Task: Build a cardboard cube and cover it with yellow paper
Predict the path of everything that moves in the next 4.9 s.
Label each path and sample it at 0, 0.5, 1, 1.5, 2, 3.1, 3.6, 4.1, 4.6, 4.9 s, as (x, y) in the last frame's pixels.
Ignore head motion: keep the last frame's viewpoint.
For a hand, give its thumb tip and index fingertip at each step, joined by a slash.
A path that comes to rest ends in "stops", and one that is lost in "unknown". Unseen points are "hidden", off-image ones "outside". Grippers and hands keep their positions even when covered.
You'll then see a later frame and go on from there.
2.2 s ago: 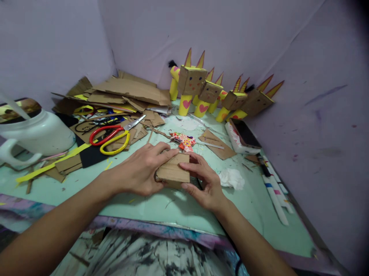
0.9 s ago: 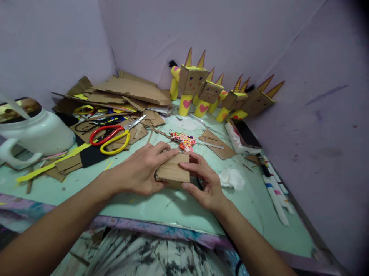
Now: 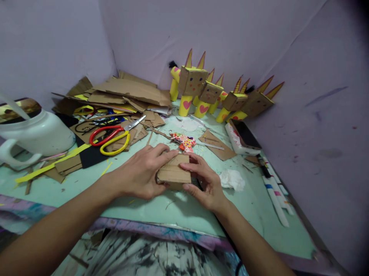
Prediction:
small brown cardboard cube: (175, 171) (175, 171) (175, 172) (175, 172) (175, 171) (157, 142) (158, 144) (168, 149) (179, 144) (184, 147)
colorful patterned glue gun: (184, 142) (184, 142) (184, 142) (184, 142) (184, 142) (186, 145) (192, 135) (194, 125) (197, 126) (197, 126)
left hand: (168, 183)/(182, 154) (167, 183)/(181, 155) (168, 183)/(181, 154) (167, 182)/(181, 154) (168, 182)/(180, 155) (148, 138)/(152, 129) (151, 141)/(151, 129) (160, 144)/(166, 137) (183, 148)/(177, 135) (179, 153)/(174, 131)
right hand: (183, 186)/(179, 166) (182, 186)/(180, 167) (182, 186)/(180, 167) (182, 186)/(180, 166) (183, 186)/(180, 166) (189, 160)/(194, 163) (197, 148)/(197, 153) (200, 135)/(200, 133) (188, 154)/(196, 142) (196, 155)/(198, 143)

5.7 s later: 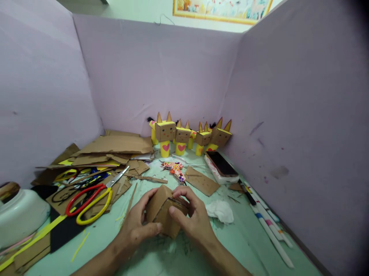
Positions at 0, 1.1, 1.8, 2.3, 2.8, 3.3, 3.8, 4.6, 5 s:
small brown cardboard cube: (167, 212) (168, 216) (168, 217) (168, 218) stops
left hand: (161, 224)/(160, 190) (161, 216)/(161, 201) (162, 216)/(161, 205) (163, 219)/(162, 210) stops
right hand: (173, 209)/(174, 201) (167, 214)/(167, 206) (170, 216)/(165, 206) (171, 218)/(165, 210) (171, 218)/(165, 211) (171, 219)/(164, 210) stops

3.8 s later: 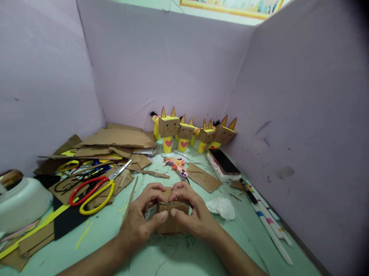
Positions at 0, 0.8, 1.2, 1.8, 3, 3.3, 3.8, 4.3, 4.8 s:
left hand: (167, 212)/(166, 204) (167, 214)/(165, 205) (167, 214)/(165, 206) (167, 217)/(165, 208) (166, 218)/(163, 210) (165, 217)/(164, 206) (165, 215)/(168, 196) (167, 209)/(169, 196) (167, 208)/(167, 200)
right hand: (175, 214)/(169, 205) (174, 215)/(169, 206) (174, 215)/(168, 207) (174, 218)/(168, 208) (173, 217)/(167, 210) (173, 218)/(168, 210) (174, 212)/(168, 204) (172, 208)/(171, 201) (171, 206)/(171, 201)

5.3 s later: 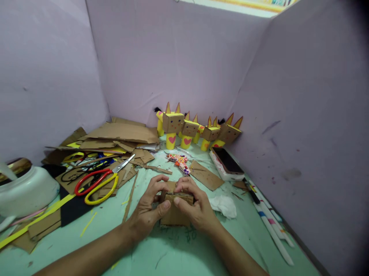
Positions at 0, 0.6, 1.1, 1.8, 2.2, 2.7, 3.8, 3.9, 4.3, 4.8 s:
small brown cardboard cube: (176, 206) (176, 207) (176, 206) (176, 206) (176, 206) (176, 206) (164, 184) (163, 184) (164, 185) (170, 190)
left hand: (169, 202)/(172, 193) (169, 202)/(172, 195) (169, 202)/(172, 195) (172, 208)/(173, 192) (174, 219)/(175, 188) (175, 213)/(175, 191) (163, 193)/(163, 180) (163, 194)/(163, 181) (164, 195)/(163, 182) (167, 202)/(163, 185)
right hand: (175, 199)/(175, 195) (175, 200)/(175, 195) (175, 200)/(175, 195) (177, 199)/(175, 194) (178, 198)/(176, 193) (177, 199)/(175, 194) (209, 175)/(209, 172) (218, 173)/(217, 171) (227, 171)/(221, 170) (189, 188)/(188, 173)

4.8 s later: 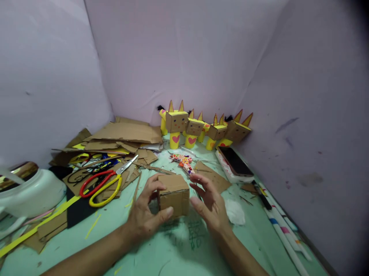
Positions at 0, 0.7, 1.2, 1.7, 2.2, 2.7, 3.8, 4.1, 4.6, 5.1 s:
small brown cardboard cube: (172, 195) (176, 199) (177, 200) (175, 230) (177, 219) (164, 191) (168, 195) (168, 196) (170, 195) (166, 192)
thin cardboard strip: (159, 170) (159, 170) (159, 170) (159, 170) (152, 171) (186, 159) (159, 166) (162, 167) (164, 182) (159, 179)
left hand: (170, 208)/(165, 189) (167, 215)/(168, 193) (175, 218)/(172, 192) (167, 261)/(170, 244) (175, 247)/(177, 215) (164, 204)/(164, 186) (167, 204)/(169, 190) (169, 203)/(169, 190) (168, 204)/(169, 178) (163, 203)/(167, 185)
right hand: (192, 195)/(192, 177) (205, 188)/(197, 178) (199, 197)/(199, 183) (195, 176)/(194, 178) (164, 174)/(162, 175) (197, 173)/(198, 165) (180, 200)/(169, 190) (181, 200)/(171, 195) (182, 201)/(170, 200) (167, 203)/(174, 206)

